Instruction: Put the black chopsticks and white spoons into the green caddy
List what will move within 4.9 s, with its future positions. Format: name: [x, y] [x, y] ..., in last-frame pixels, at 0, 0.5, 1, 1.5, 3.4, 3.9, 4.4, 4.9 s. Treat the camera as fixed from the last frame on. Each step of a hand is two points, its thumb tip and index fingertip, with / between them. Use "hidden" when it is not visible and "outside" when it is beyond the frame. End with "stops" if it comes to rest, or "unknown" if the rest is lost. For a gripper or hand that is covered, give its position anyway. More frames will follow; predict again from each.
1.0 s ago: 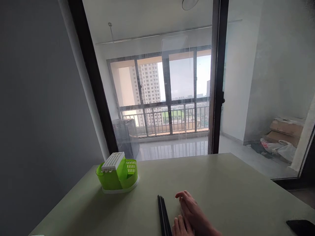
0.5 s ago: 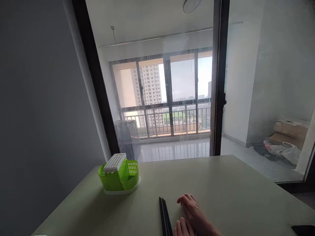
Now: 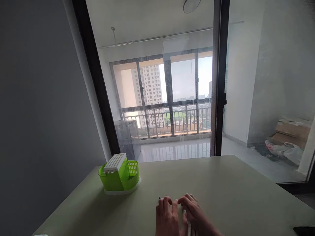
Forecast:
green utensil caddy: [120, 176] [121, 176] [152, 173] [174, 175] [177, 178] stops
pair of black chopsticks: [164, 221] [164, 221] [164, 221] [164, 221] [163, 234] [133, 203] [132, 198] [148, 204]
left hand: [175, 206]/[173, 195] [122, 166]/[119, 160] [157, 163]/[155, 159] [182, 168]/[179, 161] [163, 216]/[160, 221] [137, 202]/[137, 203] [143, 195]/[144, 194] [152, 199]/[153, 197]
right hand: [182, 203]/[177, 207] [182, 199]/[178, 200] [193, 189]/[190, 190] [197, 188]/[195, 188] [198, 191]/[195, 182] [201, 189]/[203, 178] [211, 194]/[211, 187] [150, 194]/[148, 189]

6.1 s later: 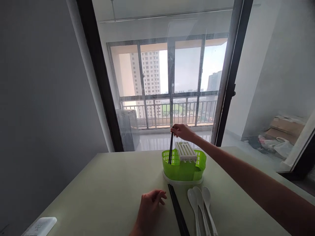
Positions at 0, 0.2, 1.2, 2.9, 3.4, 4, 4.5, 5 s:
pair of black chopsticks: [180, 210] [180, 210] [180, 210] [184, 217] [183, 216] [186, 215] [167, 180] [165, 183]
left hand: [164, 191]/[168, 198] [163, 189]/[166, 198] [162, 189]/[165, 198] [163, 191]/[166, 200] [164, 192]/[165, 203] [165, 192]/[167, 203] [165, 194]/[171, 191] [168, 196]/[171, 194]
right hand: [170, 129]/[172, 133] [170, 134]/[172, 139] [179, 200]/[181, 201] [171, 194]/[173, 194] [174, 197]/[173, 195] [174, 194]/[177, 200] [163, 159]/[168, 166] [163, 168]/[166, 174]

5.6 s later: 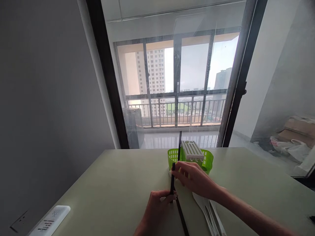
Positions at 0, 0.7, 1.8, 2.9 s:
pair of black chopsticks: [173, 181] [177, 150] [178, 145] [178, 147]
pair of black chopsticks: [181, 214] [181, 214] [181, 214] [173, 205]
left hand: [175, 195]/[178, 195] [173, 194]/[175, 197] [172, 192]/[174, 199] [163, 181]/[162, 182]
right hand: [172, 171]/[175, 177] [187, 128]/[191, 132] [177, 129]/[177, 128] [171, 204]/[171, 206]

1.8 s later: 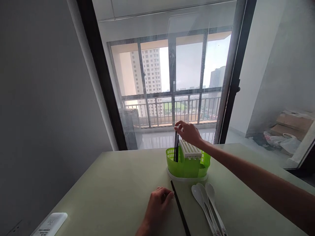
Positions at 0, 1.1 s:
pair of black chopsticks: [180, 208] [173, 205]
left hand: [172, 192]/[174, 199] [163, 182]/[162, 182]
right hand: [175, 129]/[175, 128] [171, 204]/[171, 206]

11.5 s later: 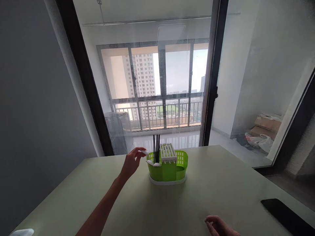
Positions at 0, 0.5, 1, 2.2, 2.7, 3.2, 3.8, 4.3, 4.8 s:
green utensil caddy: [167, 166] [167, 166] [167, 166] [182, 159] [197, 156] stops
left hand: [144, 153]/[145, 151] [145, 160]/[147, 154] [152, 193]/[147, 169] [139, 193]/[141, 192] [139, 194]/[141, 192] [140, 194]/[142, 193] [145, 201]/[142, 187] stops

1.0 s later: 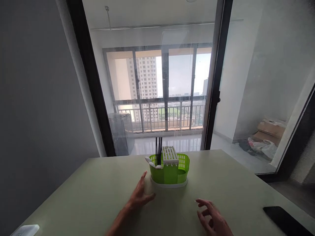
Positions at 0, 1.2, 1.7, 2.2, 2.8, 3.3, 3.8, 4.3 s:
green utensil caddy: [169, 168] [183, 163] [199, 159] stops
left hand: [153, 195]/[149, 171] [141, 194]/[143, 194] [141, 195]/[143, 194] [142, 195]/[144, 194] [146, 202]/[144, 189] stops
right hand: [199, 209]/[195, 203] [194, 174]/[199, 165] [211, 169]/[214, 161] [197, 187]/[202, 177] [178, 194]/[178, 184] stops

